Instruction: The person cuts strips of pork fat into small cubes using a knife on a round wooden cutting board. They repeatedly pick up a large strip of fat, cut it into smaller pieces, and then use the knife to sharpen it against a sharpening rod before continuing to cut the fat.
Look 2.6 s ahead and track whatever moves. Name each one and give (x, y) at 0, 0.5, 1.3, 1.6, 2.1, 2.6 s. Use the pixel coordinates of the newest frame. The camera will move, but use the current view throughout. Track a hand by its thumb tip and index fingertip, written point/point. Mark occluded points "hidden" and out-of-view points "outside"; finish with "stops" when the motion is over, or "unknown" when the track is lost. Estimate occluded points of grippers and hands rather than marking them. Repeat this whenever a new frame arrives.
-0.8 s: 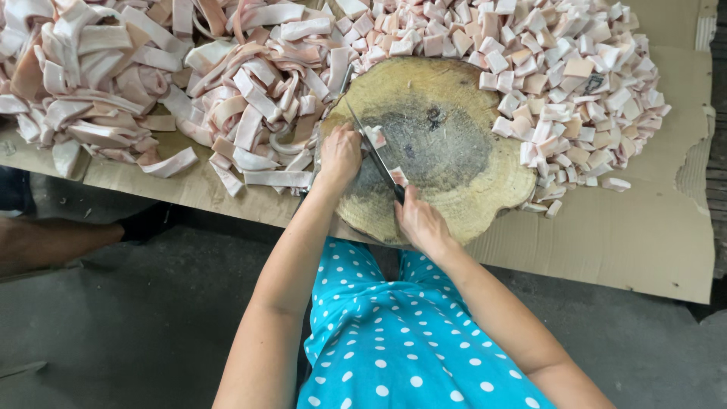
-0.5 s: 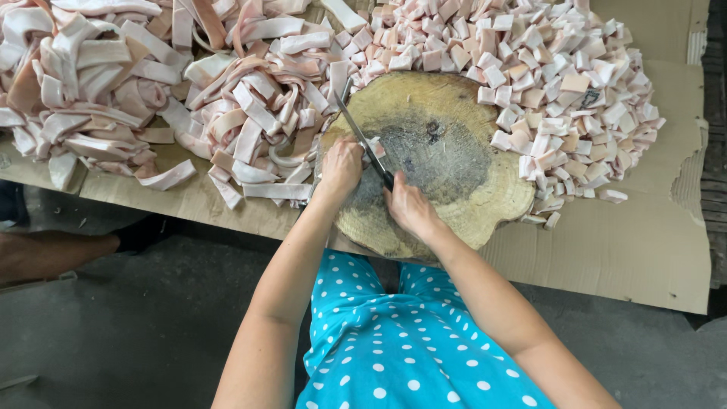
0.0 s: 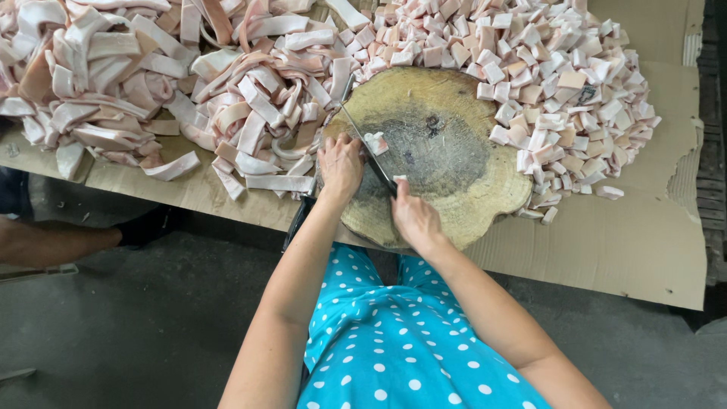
black-handled knife: (371, 155) (397, 186) (388, 178) (373, 146) (361, 117) (376, 172)
left hand: (360, 158)/(358, 149) (352, 164)/(345, 140) (359, 148)/(359, 150) (364, 147)/(364, 152) (364, 169)/(363, 146) (355, 161)/(351, 148)
right hand: (396, 198)/(404, 187) (421, 230)/(433, 220) (408, 223)/(423, 216) (392, 190)/(407, 185) (380, 160)/(392, 161) (397, 216)/(412, 207)

